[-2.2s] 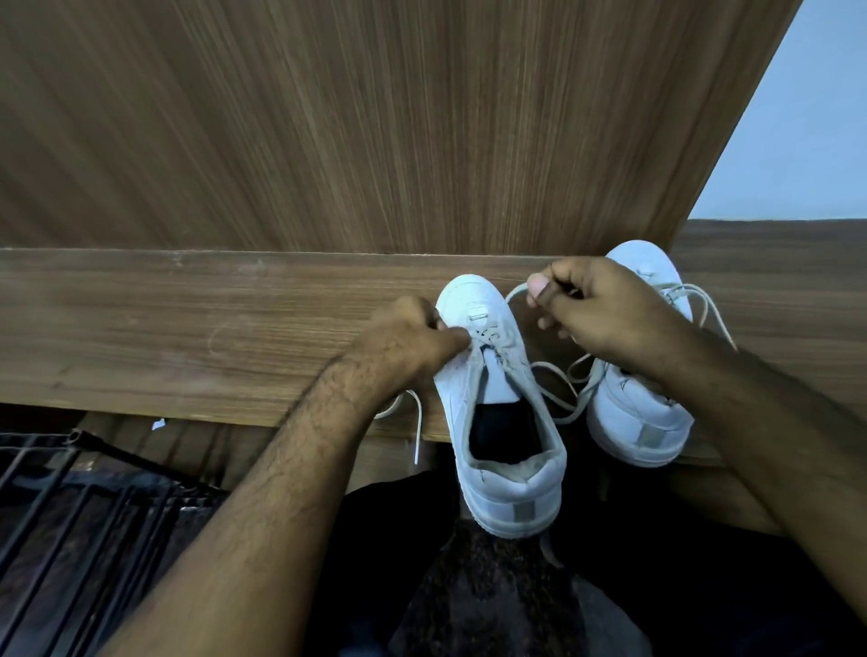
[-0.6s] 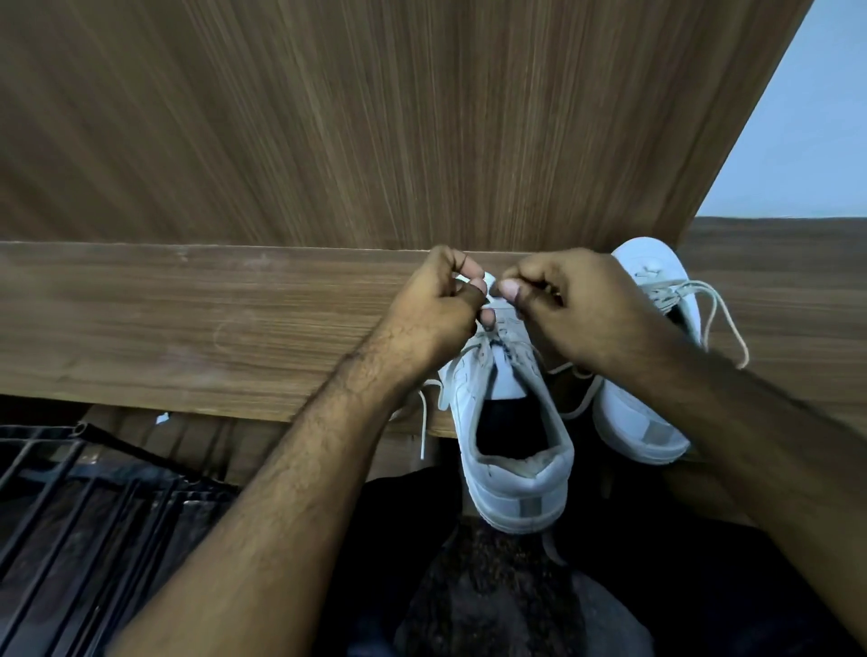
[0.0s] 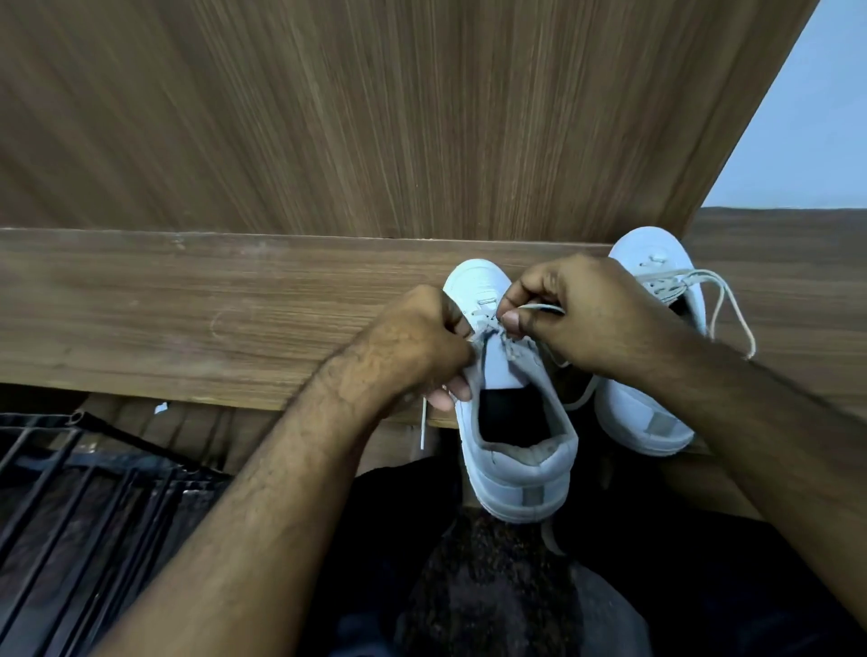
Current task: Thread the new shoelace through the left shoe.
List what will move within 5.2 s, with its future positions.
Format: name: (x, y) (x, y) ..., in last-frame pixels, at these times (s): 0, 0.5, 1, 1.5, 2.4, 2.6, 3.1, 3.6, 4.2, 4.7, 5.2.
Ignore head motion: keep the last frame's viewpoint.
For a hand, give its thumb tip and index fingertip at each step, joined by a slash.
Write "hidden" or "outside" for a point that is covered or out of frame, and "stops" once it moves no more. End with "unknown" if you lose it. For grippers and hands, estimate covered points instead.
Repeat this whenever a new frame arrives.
white shoelace: (499, 329) (488, 330) (498, 320) (508, 320) (484, 315) (473, 334) (454, 334) (473, 344) (482, 306) (480, 321) (490, 322)
left hand: (464, 351)/(471, 357) (472, 341)/(479, 341) (443, 311)/(458, 314) (477, 354)/(455, 384) (425, 219)/(428, 240) (454, 289)/(438, 313) (446, 264)/(442, 275) (471, 335)/(459, 360) (490, 180)/(509, 214) (469, 215)/(482, 255) (484, 290)/(484, 310)
right hand: (505, 315)/(503, 324) (482, 325)/(496, 334) (503, 281)/(525, 308) (530, 227)/(537, 276) (502, 302)/(512, 303) (491, 333)/(497, 320) (495, 354)/(490, 316) (500, 359)/(485, 312) (531, 198)/(488, 259) (542, 199)/(553, 264) (500, 314)/(516, 311)

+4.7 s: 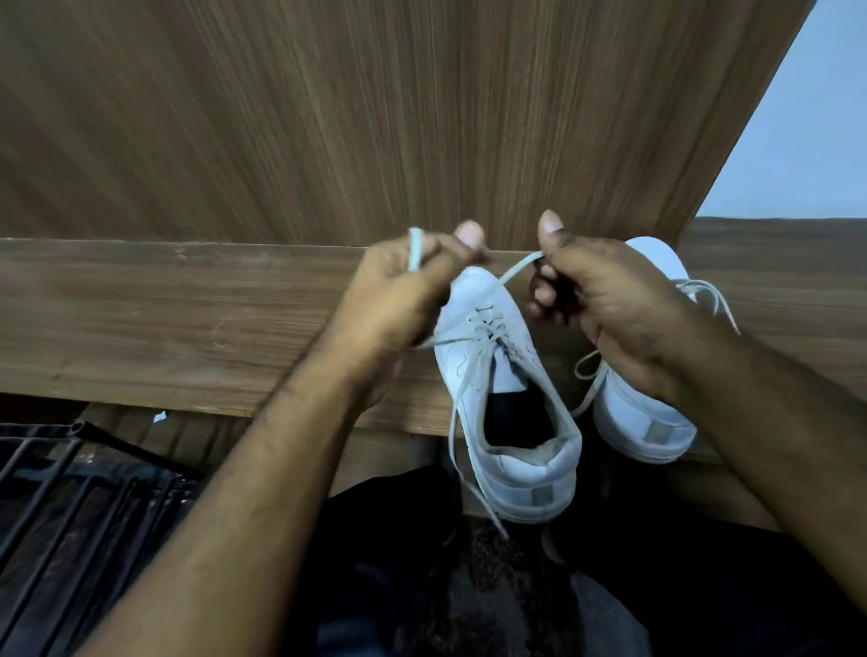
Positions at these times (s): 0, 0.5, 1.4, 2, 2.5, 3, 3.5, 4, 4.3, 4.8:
white shoelace: (480, 332) (489, 332) (501, 329) (501, 329) (508, 333) (497, 331) (533, 336) (537, 312) (504, 339) (509, 340)
left hand: (469, 228)/(481, 267) (483, 300)/(483, 320) (499, 338)/(483, 342) (505, 336)/(498, 342) (525, 249)/(494, 312) (483, 202)/(509, 257) (529, 264)/(539, 289) (545, 344)/(497, 348) (544, 373)/(502, 330) (488, 350)/(481, 337)
right hand: (539, 213)/(551, 276) (499, 324)/(514, 322) (543, 347)/(534, 358) (546, 350)/(528, 361) (525, 327)/(541, 349) (529, 311)/(547, 321) (570, 209)/(566, 240) (569, 233)/(557, 255) (515, 328)/(528, 339) (561, 337)/(573, 354)

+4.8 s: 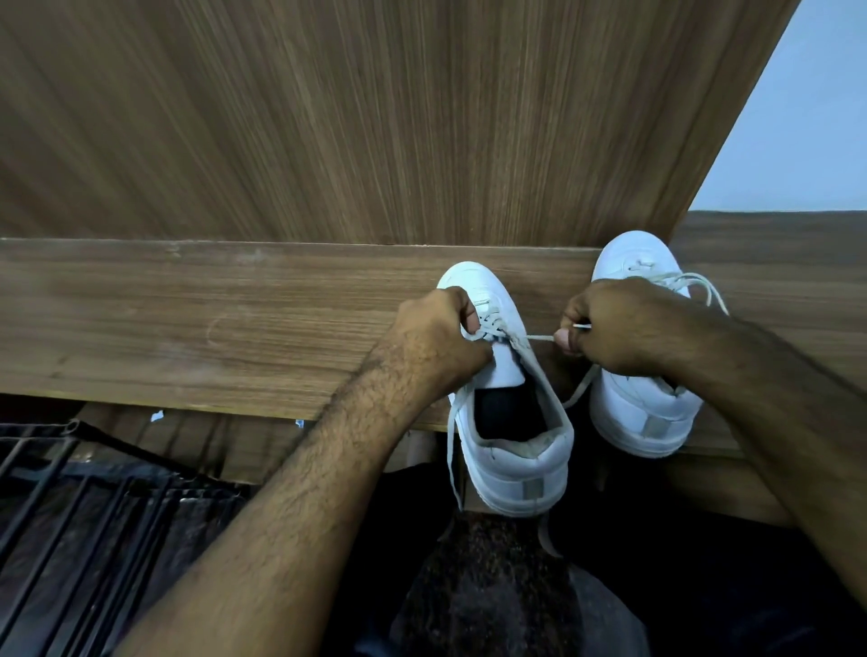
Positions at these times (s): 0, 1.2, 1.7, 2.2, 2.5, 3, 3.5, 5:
white sneaker: (504, 389) (506, 390) (506, 390) (506, 390) (506, 389) (506, 388) (494, 395) (484, 389)
white shoelace: (501, 335) (587, 262) (514, 309) (491, 323) (492, 326) (495, 337) (469, 348) (482, 339)
left hand: (481, 344)/(473, 331) (596, 272)/(591, 302) (502, 286)/(494, 314) (480, 251)/(480, 310) (493, 313)/(456, 319) (485, 350)/(462, 336) (448, 362)/(455, 361) (453, 295)/(434, 325)
right hand: (554, 331)/(565, 347) (604, 157)/(590, 153) (544, 281)/(559, 284) (488, 296)/(486, 300) (489, 332)/(509, 336) (494, 325)/(494, 330) (473, 369)/(493, 366) (509, 222)/(514, 245)

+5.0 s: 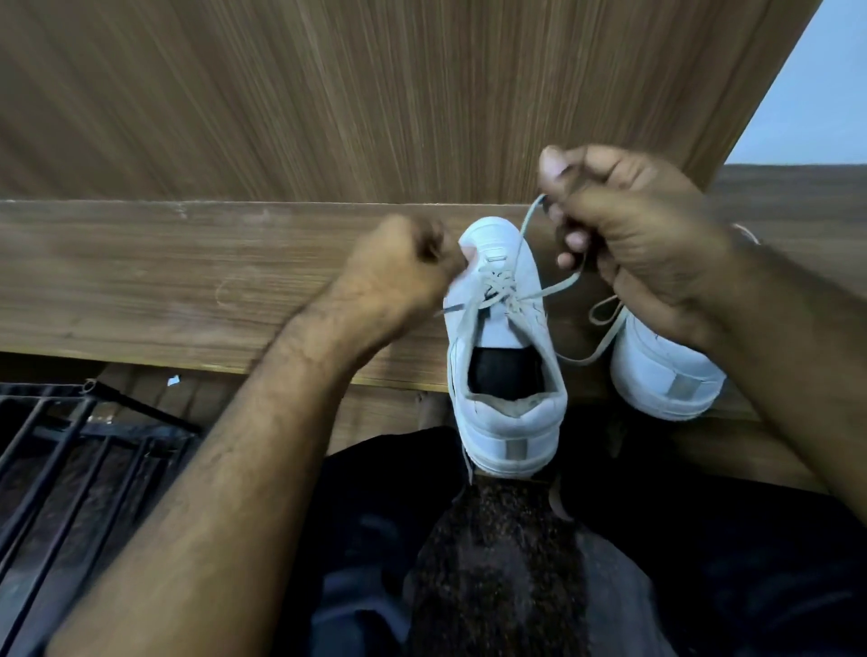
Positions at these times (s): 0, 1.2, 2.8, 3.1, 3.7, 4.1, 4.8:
white shoelace: (503, 293) (486, 295) (481, 314) (482, 292) (501, 276) stops
left hand: (471, 247)/(451, 280) (464, 186)/(471, 247) (482, 274)/(480, 295) (496, 194)/(517, 250) unknown
right hand: (536, 159)/(541, 186) (472, 326)/(485, 299) (516, 320)/(509, 312) (525, 295)/(488, 280) (494, 216)/(519, 212) (578, 117)/(579, 197) (532, 237)/(512, 250)

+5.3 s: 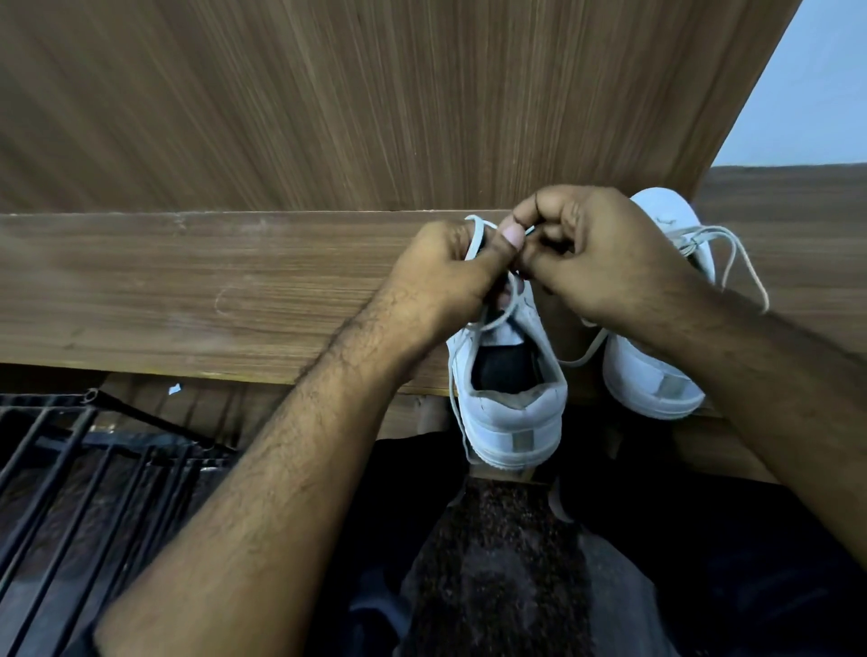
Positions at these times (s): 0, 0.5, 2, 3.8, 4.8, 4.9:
white shoelace: (501, 291) (486, 299) (505, 285) (499, 276) (521, 289) (521, 292)
left hand: (521, 225)/(515, 268) (489, 255)/(481, 276) (505, 304)/(495, 310) (397, 139)/(487, 191) (511, 234)/(482, 289) (504, 275)/(473, 294)
right hand: (521, 243)/(501, 242) (511, 361)/(527, 323) (530, 282)/(535, 309) (549, 192)/(549, 240) (583, 144)/(568, 176) (539, 209)/(541, 229)

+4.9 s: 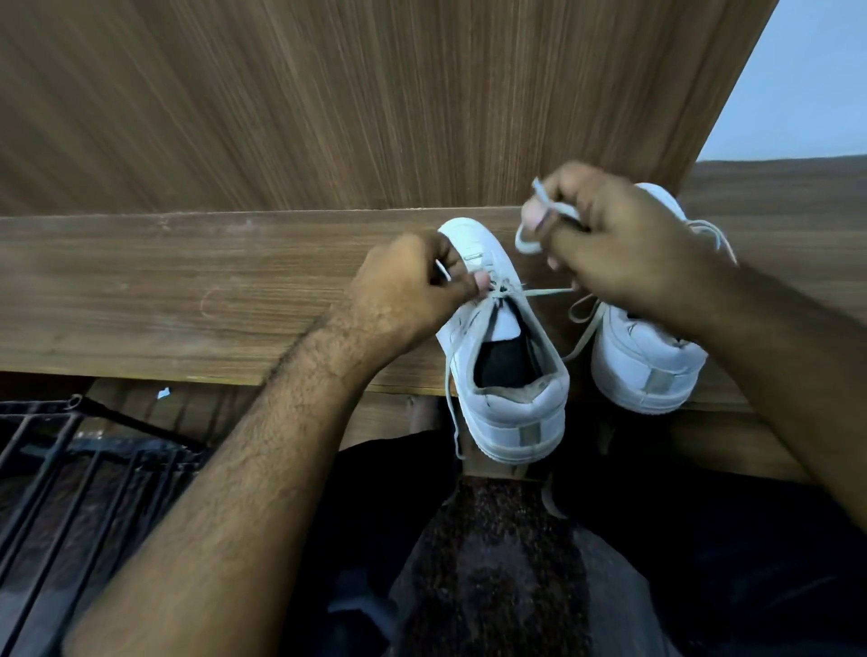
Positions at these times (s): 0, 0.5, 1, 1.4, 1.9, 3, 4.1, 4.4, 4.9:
white shoelace: (507, 290) (488, 291) (485, 289) (486, 291) (493, 293) (495, 293) (497, 296) stops
left hand: (490, 272)/(459, 292) (463, 315)/(437, 333) (427, 267)/(423, 268) (420, 257)/(444, 258) (450, 272)/(467, 281) (481, 256)/(462, 251) (477, 279)/(481, 260) (478, 293)/(471, 293) (482, 284)/(470, 285)
right hand: (522, 206)/(526, 225) (519, 291)/(528, 301) (534, 266)/(511, 267) (523, 246)/(492, 246) (528, 266)/(492, 257) (491, 258)/(495, 249) (497, 278)/(507, 259) (510, 274)/(519, 278) (505, 279)/(512, 280)

